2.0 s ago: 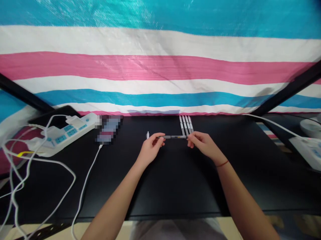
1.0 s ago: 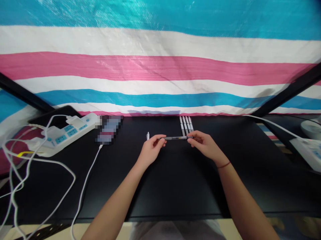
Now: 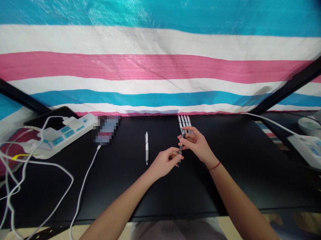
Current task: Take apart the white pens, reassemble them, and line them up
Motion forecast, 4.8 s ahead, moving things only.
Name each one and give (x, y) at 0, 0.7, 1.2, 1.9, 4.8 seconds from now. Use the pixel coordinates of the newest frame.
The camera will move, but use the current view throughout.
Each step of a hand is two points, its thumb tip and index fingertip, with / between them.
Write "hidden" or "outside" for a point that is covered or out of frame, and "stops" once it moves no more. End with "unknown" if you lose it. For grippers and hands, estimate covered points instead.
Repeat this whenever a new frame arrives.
dark grey pen: (181, 148) (182, 149) (181, 147) (182, 146) (194, 125)
right hand: (181, 140)/(183, 131) (181, 139)/(183, 130) (182, 138)/(183, 129) (182, 139)/(184, 129) (180, 138)/(179, 139)

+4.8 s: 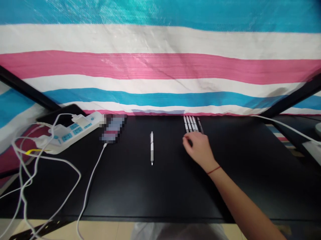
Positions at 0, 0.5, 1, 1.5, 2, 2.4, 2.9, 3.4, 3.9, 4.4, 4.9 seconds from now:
white pen with grey grip: (152, 148) (148, 149) (159, 150) (171, 144) (181, 144) (180, 142) (179, 141) (180, 139) (179, 141) (180, 140) (180, 137)
right hand: (185, 139)/(184, 140) (151, 148)/(146, 149) (164, 149)/(158, 149) (174, 148)/(171, 146) (191, 145)/(188, 148) (189, 142)/(185, 143) (193, 137)/(192, 144) (195, 135)/(192, 139) (192, 137)/(194, 147) (193, 138)/(189, 134) (196, 135)/(195, 137)

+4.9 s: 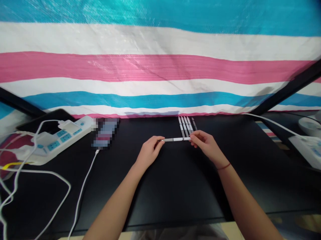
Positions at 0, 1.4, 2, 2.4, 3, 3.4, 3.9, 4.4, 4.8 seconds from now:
white pen with grey grip: (176, 139) (178, 138) (177, 139) (178, 137) (187, 133) (190, 132) (188, 134) (185, 136) (179, 137)
left hand: (163, 142)/(164, 139) (162, 140)/(163, 139) (162, 140)/(163, 139) (162, 140)/(163, 138) (158, 138)/(159, 136) (157, 137)/(157, 135) (157, 136)/(158, 133) (157, 137)/(159, 134) (161, 139)/(162, 136)
right hand: (191, 137)/(191, 138) (191, 139)/(190, 135) (192, 136)/(190, 140) (191, 139)/(190, 135) (200, 132)/(199, 130) (204, 131)/(203, 128) (202, 132)/(200, 130) (200, 133)/(197, 132) (194, 136)/(192, 134)

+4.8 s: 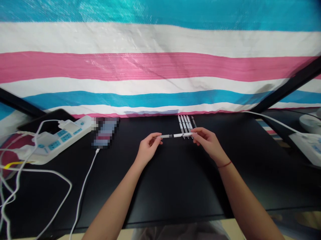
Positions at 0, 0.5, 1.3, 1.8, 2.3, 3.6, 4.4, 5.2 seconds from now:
white pen with grey grip: (179, 135) (177, 136) (176, 135) (176, 135) (176, 135) (187, 140) (179, 149) (180, 149)
left hand: (160, 138)/(161, 135) (161, 138)/(162, 135) (160, 138)/(161, 135) (160, 138)/(161, 134) (160, 138)/(161, 134) (180, 155)/(180, 151) (181, 155)/(181, 153) (183, 154)/(181, 154)
right hand: (193, 134)/(191, 133) (192, 136)/(190, 132) (193, 135)/(192, 131) (194, 134)/(193, 136) (193, 135)/(191, 137) (194, 133)/(197, 123) (180, 138)/(181, 131) (180, 140)/(180, 129)

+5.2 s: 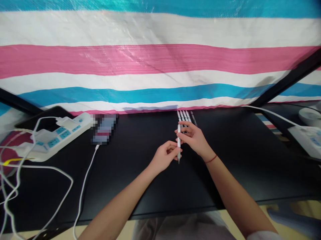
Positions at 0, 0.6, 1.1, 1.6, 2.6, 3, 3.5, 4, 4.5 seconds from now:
white pen with grey grip: (179, 143) (180, 144) (181, 144) (180, 143) (181, 143) (179, 140) (186, 114) (196, 121) (200, 122)
left hand: (182, 149)/(181, 148) (182, 149)/(181, 149) (183, 149)/(181, 149) (183, 150)/(181, 148) (182, 150)/(181, 148) (181, 147)/(180, 146) (169, 137)/(166, 134) (169, 139)/(169, 137) (167, 139)/(167, 141)
right hand: (179, 134)/(179, 124) (179, 134)/(179, 125) (179, 134)/(179, 126) (179, 134)/(179, 125) (179, 134)/(180, 124) (180, 132)/(180, 119) (190, 128)/(189, 126) (199, 128)/(197, 129) (178, 133)/(178, 138)

